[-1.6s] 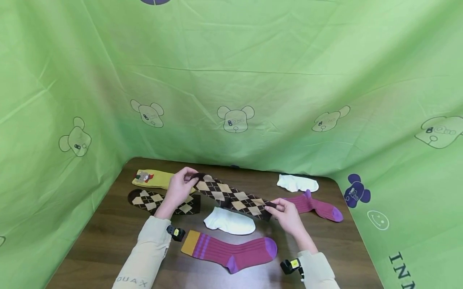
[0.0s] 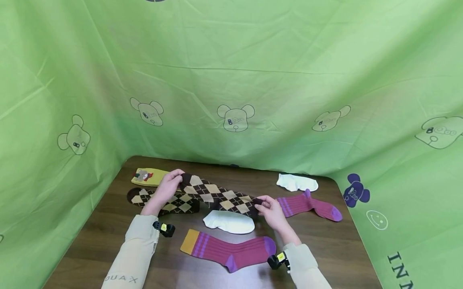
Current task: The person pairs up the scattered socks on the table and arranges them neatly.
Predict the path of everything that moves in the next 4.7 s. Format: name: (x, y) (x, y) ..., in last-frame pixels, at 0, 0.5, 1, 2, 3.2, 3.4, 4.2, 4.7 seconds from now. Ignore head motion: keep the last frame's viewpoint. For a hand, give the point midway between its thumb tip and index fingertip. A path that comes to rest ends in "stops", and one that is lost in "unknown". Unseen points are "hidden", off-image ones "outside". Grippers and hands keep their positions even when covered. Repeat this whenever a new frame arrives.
brown argyle sock: (220, 196) (207, 190) (199, 184) (178, 180) (163, 198) stops
left hand: (187, 179) (173, 174) (162, 166) (140, 160) (128, 177) (128, 181) (130, 191) (134, 196)
right hand: (260, 205) (249, 199) (242, 188) (220, 183) (201, 204) (199, 207) (199, 204) (197, 211)

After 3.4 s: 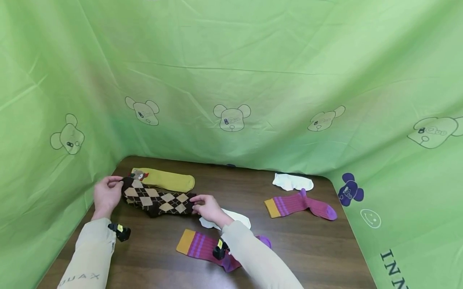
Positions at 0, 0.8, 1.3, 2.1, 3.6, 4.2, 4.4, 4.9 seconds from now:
left hand: (124, 181) (125, 191) (129, 196) (126, 194) (170, 164) (189, 171) (195, 174) (205, 180)
right hand: (195, 207) (195, 204) (193, 211) (187, 211) (214, 186) (227, 186) (231, 187) (240, 189)

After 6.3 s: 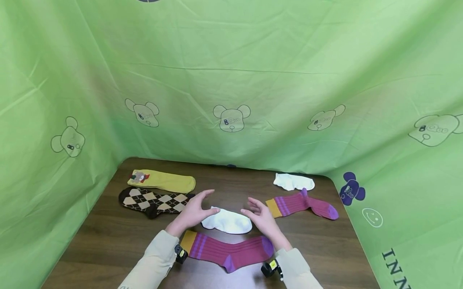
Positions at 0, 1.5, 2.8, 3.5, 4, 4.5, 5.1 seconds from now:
white ankle sock: (227, 222) (228, 222) (226, 214) (223, 211) (219, 207) (214, 205) (210, 200)
left hand: (220, 201) (216, 220) (216, 205) (211, 200) (205, 199) (200, 196) (194, 192)
right hand: (250, 205) (247, 224) (250, 222) (248, 225) (246, 219) (243, 214) (240, 206)

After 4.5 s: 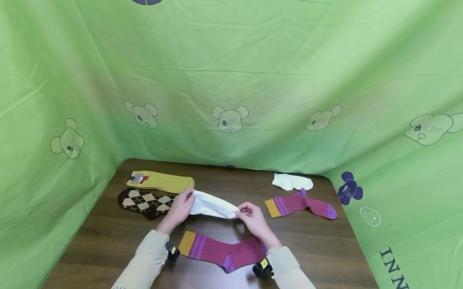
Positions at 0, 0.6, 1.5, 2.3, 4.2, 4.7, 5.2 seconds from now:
white ankle sock: (213, 205) (208, 201) (194, 197) (173, 200) (148, 232) stops
left hand: (199, 197) (193, 192) (177, 189) (155, 191) (134, 228) (131, 228) (128, 207)
right hand: (242, 214) (239, 206) (226, 200) (208, 200) (178, 233) (177, 235) (180, 228)

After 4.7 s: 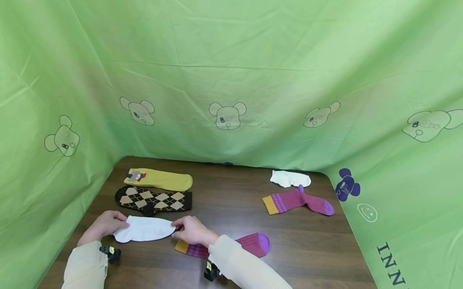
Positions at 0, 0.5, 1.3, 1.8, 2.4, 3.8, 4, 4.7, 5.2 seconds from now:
left hand: (129, 225) (125, 205) (148, 185) (173, 183) (195, 183) (228, 183) (231, 182) (241, 179) unknown
right hand: (175, 232) (178, 226) (189, 205) (205, 194) (225, 189) (269, 184) (276, 182) (301, 177) (298, 184)

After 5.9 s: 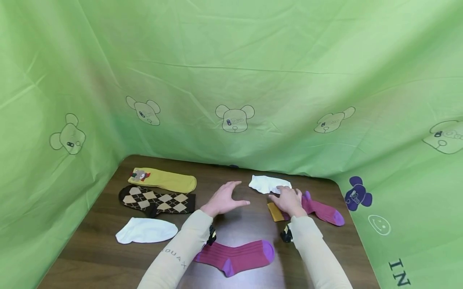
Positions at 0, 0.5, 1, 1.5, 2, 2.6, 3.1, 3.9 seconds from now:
white ankle sock: (270, 185) (264, 184) (265, 184) (261, 191) (250, 199) (243, 204) stops
left hand: (250, 192) (256, 193) (256, 196) (251, 201) (238, 210) (231, 202) (229, 206) (228, 208)
right hand: (280, 193) (278, 188) (286, 187) (281, 191) (270, 200) (264, 197) (264, 200) (264, 202)

